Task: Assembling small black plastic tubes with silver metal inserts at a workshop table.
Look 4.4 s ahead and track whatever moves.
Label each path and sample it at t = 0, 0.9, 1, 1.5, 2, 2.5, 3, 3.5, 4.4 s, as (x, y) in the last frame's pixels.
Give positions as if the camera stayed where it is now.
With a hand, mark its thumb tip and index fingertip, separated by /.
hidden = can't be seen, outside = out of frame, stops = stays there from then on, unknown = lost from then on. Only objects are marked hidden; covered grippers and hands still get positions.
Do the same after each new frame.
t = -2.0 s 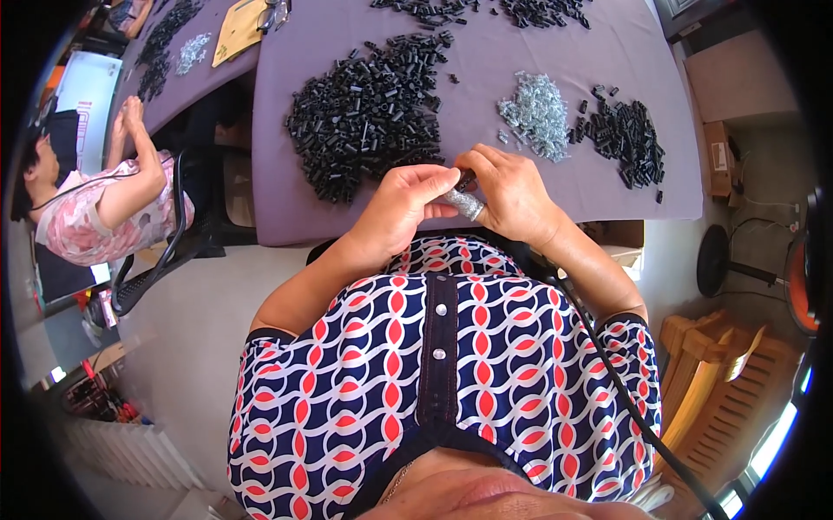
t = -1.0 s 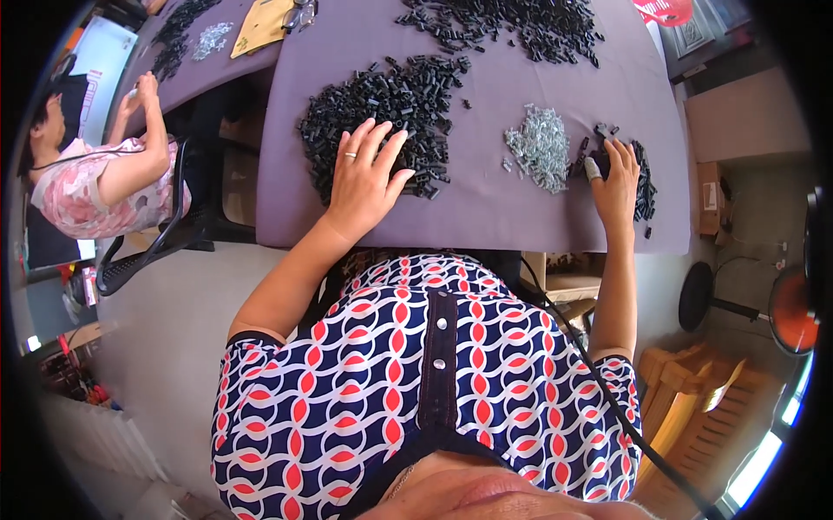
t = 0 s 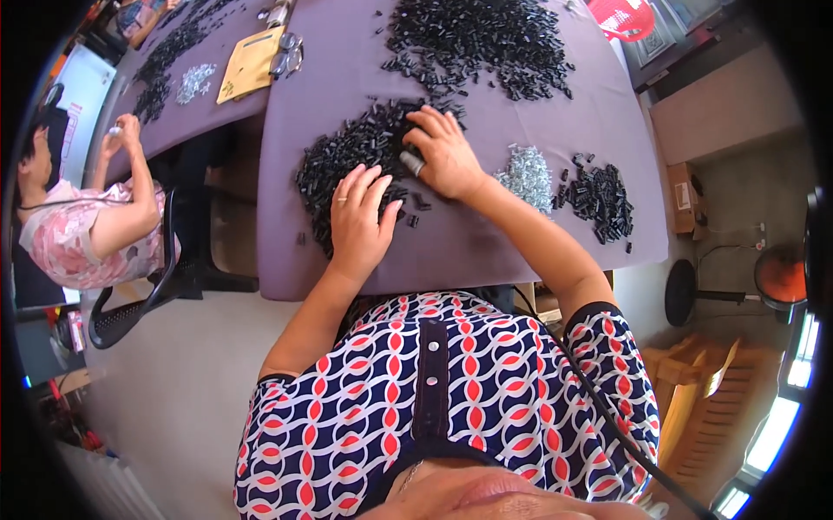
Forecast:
large pile of black plastic tubes: (364, 159) (370, 157) (372, 156) (384, 147) stops
left hand: (396, 201)/(388, 177) (390, 199)/(389, 189) (391, 199)/(389, 189) (381, 192)/(374, 170) (382, 190)/(374, 171) (379, 202)/(374, 176) (387, 197)/(388, 181) (405, 204)/(408, 188) (407, 198)/(411, 178)
right hand: (408, 156)/(410, 140) (402, 150)/(388, 130) (405, 140)/(395, 122) (388, 223)/(376, 193) (413, 141)/(410, 127) (377, 212)/(356, 184) (500, 192)/(488, 170) (523, 240)/(511, 214) (520, 237)/(515, 213)

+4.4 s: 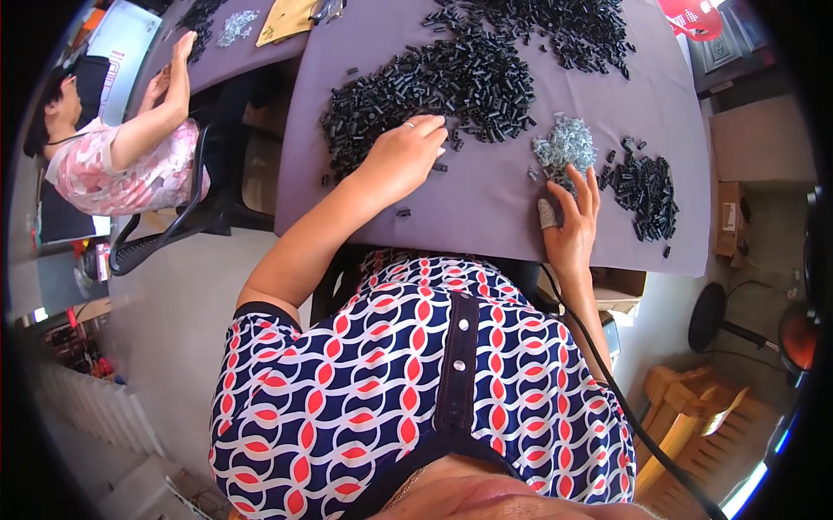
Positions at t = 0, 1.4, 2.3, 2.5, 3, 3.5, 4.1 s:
left hand: (437, 151)/(444, 131) outside outside outside (464, 200)/(472, 180) (450, 156)/(451, 145) (466, 161)/(470, 155)

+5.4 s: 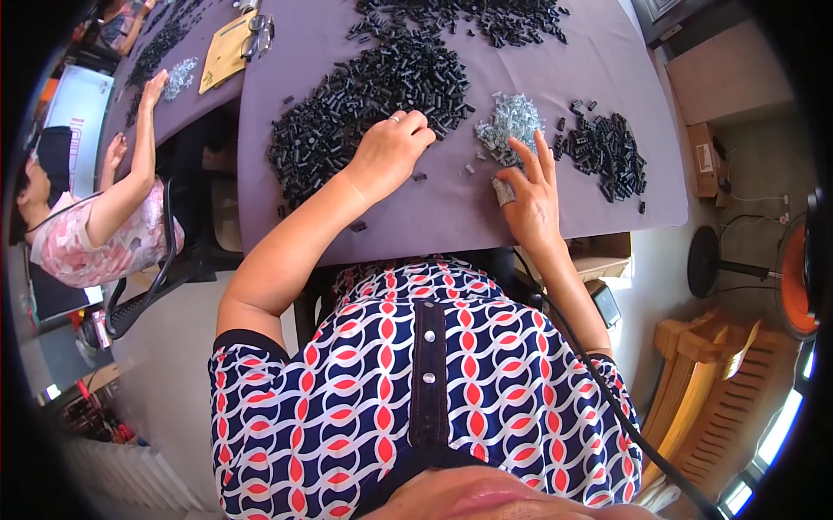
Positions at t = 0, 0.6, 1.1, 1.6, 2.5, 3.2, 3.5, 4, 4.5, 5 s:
small black plastic tube: hidden (424, 175) (435, 181) (432, 203) (437, 208) (402, 200) (397, 194) (420, 198) (426, 217) (426, 203)
silver metal insert: hidden hidden (444, 182) (439, 203) (443, 207) (405, 200) (401, 194) hidden hidden hidden
small black plastic tube: hidden hidden hidden (421, 177) (421, 177) (421, 177) (423, 183) (428, 194) (430, 217) (429, 194)
left hand: (419, 144)/(425, 141) (420, 176)/(430, 171) (424, 175)/(429, 170) (427, 207)/(433, 196) (433, 212)/(438, 207) (395, 205)/(402, 202) (392, 199)/(398, 196) (416, 203)/(421, 200) (419, 217)/(426, 216) (421, 205)/(426, 206)
right hand: (513, 194)/(504, 178) (504, 187)/(503, 175) (450, 189)/(454, 181) (447, 211)/(447, 201) (449, 214)/(445, 203) (452, 179)/(437, 162) (435, 182)/(422, 168) (436, 203)/(427, 190) (466, 218)/(434, 212) (464, 207)/(425, 163)

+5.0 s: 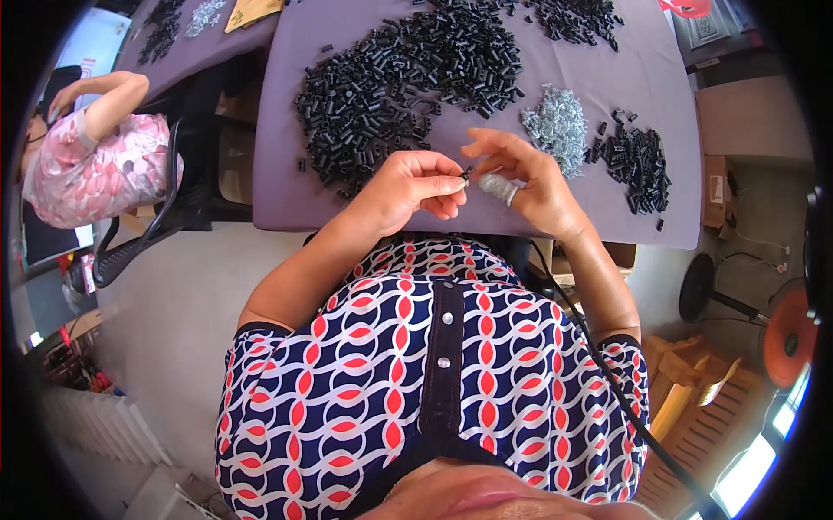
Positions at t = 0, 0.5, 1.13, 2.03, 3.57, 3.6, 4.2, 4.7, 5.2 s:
small pile of assembled black tubes: (634, 162) (634, 162) (634, 162) (634, 162) (646, 169) (646, 169) (649, 175) (634, 164) (630, 174)
small black plastic tube: (467, 170) (473, 171) (467, 166) (478, 190) hidden hidden hidden hidden hidden
left hand: (457, 181)/(461, 182) (463, 184)/(464, 178) (455, 175)/(460, 175) (464, 180)/(480, 188) (397, 180)/(399, 167) (397, 180)/(398, 167) (394, 178)/(397, 166) (591, 178)/(611, 146) (609, 168)/(619, 127)
right hand: (499, 190)/(470, 138) (487, 187)/(475, 157) (470, 198)/(471, 156) (464, 204)/(472, 176) (595, 149)/(599, 135) (599, 148)/(602, 135) (612, 135)/(619, 127) (665, 161)/(670, 146) (644, 147)/(645, 127)

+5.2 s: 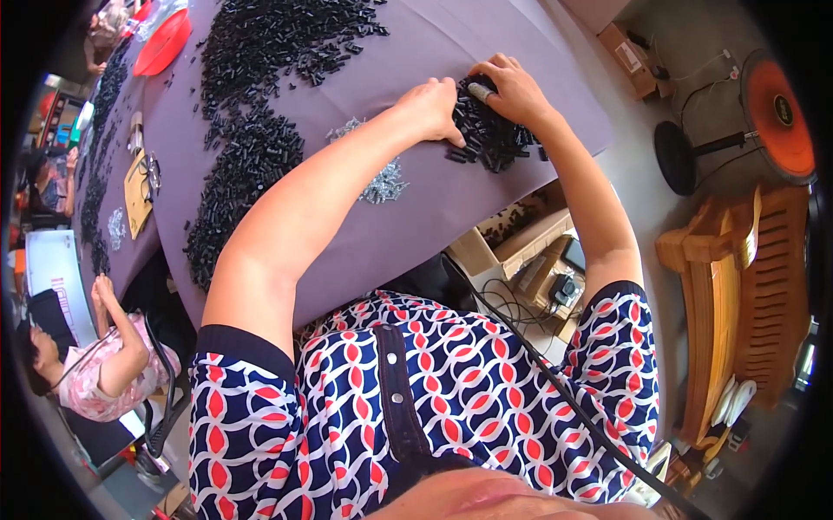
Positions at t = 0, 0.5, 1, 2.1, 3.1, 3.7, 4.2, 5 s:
small pile of assembled black tubes: (489, 127) (517, 154) (536, 159) (523, 170) (537, 163) (540, 171) (504, 224) (504, 224)
left hand: (457, 143)/(443, 96) (508, 156)/(499, 112) (534, 170)/(531, 124) (502, 175)/(500, 137) (517, 176)/(512, 146) (490, 201)/(492, 169) (387, 448)/(411, 441) outside
right hand: (486, 91)/(474, 72) (528, 117)/(517, 99) (571, 141)/(564, 124) (530, 137)/(525, 124) (536, 124)/(534, 111) (539, 170)/(541, 155) (581, 133)/(578, 118) (481, 189)/(466, 175)

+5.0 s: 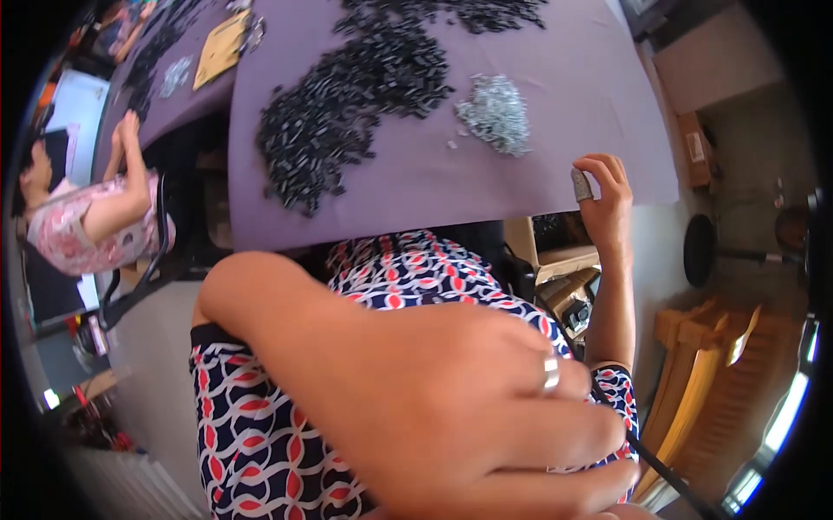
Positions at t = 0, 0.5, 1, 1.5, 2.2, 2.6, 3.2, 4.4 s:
silver metal insert: hidden hidden hidden (440, 150) (437, 161) (450, 154) hidden (430, 165)
small black plastic tube: hidden hidden hidden hidden hidden hidden (374, 123) (417, 159)
left hand: (563, 479)/(593, 464) (305, 224)/(312, 221) (379, 202)/(379, 193) (427, 153)/(429, 139) (429, 163)/(427, 154) (428, 162)/(427, 154) (373, 126)/(371, 118) (406, 161)/(421, 152)
right hand: (586, 180)/(583, 162) (488, 179)/(473, 155) (467, 152)/(462, 141) (445, 157)/(438, 152) (444, 172)/(437, 163) (455, 163)/(458, 151) (437, 169)/(434, 154) (441, 176)/(441, 162)

